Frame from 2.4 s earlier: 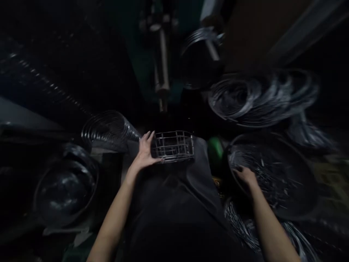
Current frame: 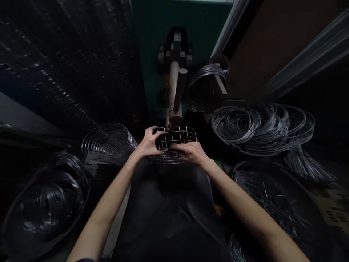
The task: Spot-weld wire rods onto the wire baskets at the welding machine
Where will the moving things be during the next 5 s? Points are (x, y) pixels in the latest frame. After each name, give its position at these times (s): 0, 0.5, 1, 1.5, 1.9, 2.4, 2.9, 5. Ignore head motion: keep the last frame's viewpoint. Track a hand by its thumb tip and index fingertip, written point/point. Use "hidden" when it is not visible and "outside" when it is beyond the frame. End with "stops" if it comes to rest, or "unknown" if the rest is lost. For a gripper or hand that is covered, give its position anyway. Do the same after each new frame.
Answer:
wire basket: (174, 143) (173, 137) (171, 134) (168, 140) (172, 152) (174, 151) (176, 150) (172, 128)
left hand: (164, 152)/(166, 133) (165, 144)/(166, 124) (162, 140)/(158, 116) (157, 149)/(141, 123) (164, 164)/(166, 143) (168, 163)/(166, 141) (168, 163)/(166, 141) (163, 146)/(153, 122)
right hand: (175, 150)/(170, 146) (178, 140)/(174, 136) (188, 132)/(184, 132) (202, 176)/(198, 173) (172, 158)/(171, 156) (178, 159)/(170, 151) (179, 160)/(170, 153) (259, 187)/(256, 184)

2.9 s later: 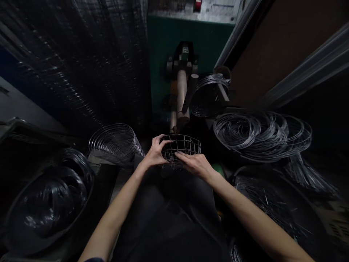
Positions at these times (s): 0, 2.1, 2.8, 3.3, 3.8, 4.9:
wire basket: (181, 151) (177, 131) (179, 147) (181, 161) (179, 157) (175, 147)
left hand: (173, 163)/(172, 142) (168, 147)/(160, 124) unknown
right hand: (183, 161)/(175, 154) (261, 193)/(257, 190) (237, 194)/(241, 197) (212, 180)/(211, 179) (181, 168)/(176, 160) (180, 152)/(176, 148)

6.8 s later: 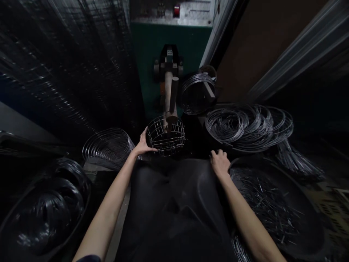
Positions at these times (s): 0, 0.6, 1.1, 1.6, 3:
wire basket: (166, 135) (166, 150) (169, 154) (168, 148) (166, 143)
left hand: (158, 150)/(147, 127) (159, 161)/(148, 133) (170, 165)/(170, 144) (168, 160)/(168, 140) (165, 150)/(163, 129)
right hand: (209, 154)/(209, 154) (200, 183)/(194, 183) (175, 159)/(173, 154) (174, 157)/(170, 151) (171, 143)/(167, 139)

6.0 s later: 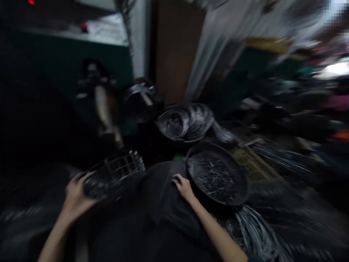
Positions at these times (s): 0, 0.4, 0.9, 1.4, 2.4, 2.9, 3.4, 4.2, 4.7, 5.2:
wire basket: (115, 175) (125, 176) (134, 171) (125, 167) (124, 163) (118, 159) (115, 156) (111, 159) (121, 176) (126, 167)
left hand: (110, 180)/(103, 166) (119, 197)/(108, 172) (130, 188)/(125, 165) (123, 183)/(114, 163) (119, 175)/(111, 154) (117, 168)/(109, 147) (114, 160)/(106, 141) (100, 173)/(77, 154) (118, 191)/(110, 166) (124, 180)/(115, 161)
right hand: (174, 178)/(173, 177) (164, 223)/(164, 220) (133, 180)/(134, 181) (126, 178)/(122, 175) (126, 167)/(121, 165) (125, 157)/(122, 156) (122, 149)/(123, 148) (159, 184)/(158, 184) (120, 184)/(118, 180) (130, 174)/(122, 172)

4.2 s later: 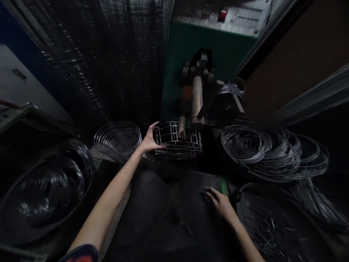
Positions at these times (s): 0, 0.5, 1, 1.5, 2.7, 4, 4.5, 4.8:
wire basket: (177, 140) (182, 159) (187, 155) (185, 151) (184, 141) (179, 137) (182, 145) (183, 151)
left hand: (166, 146)/(158, 123) (173, 170)/(178, 146) (180, 164)/(181, 144) (180, 160)/(181, 140) (181, 143)/(181, 121) (168, 148)/(162, 123) unknown
right hand: (207, 191)/(203, 189) (179, 166)/(177, 162) (189, 164)/(181, 157) (188, 159)/(182, 153) (191, 140)/(190, 139) (249, 193)/(251, 194) (252, 214)/(253, 212) (252, 204)/(256, 209)

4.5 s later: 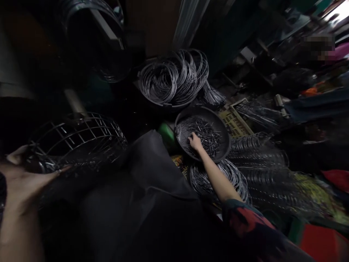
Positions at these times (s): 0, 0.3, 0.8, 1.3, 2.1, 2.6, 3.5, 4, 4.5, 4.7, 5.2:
wire basket: (91, 138) (97, 143) (107, 152) (97, 153) (97, 149) (93, 153) (90, 146) (85, 139) (80, 134) (79, 135) (77, 144)
right hand: (188, 138)/(188, 136) (185, 132)/(189, 133) (123, 160)/(125, 158) (103, 161)/(96, 157) (107, 156)/(97, 154) (104, 160)/(95, 158) (96, 151)/(88, 147) (90, 136)/(89, 134) (82, 122)/(87, 121) (108, 122)/(108, 125) (147, 159)/(146, 159)

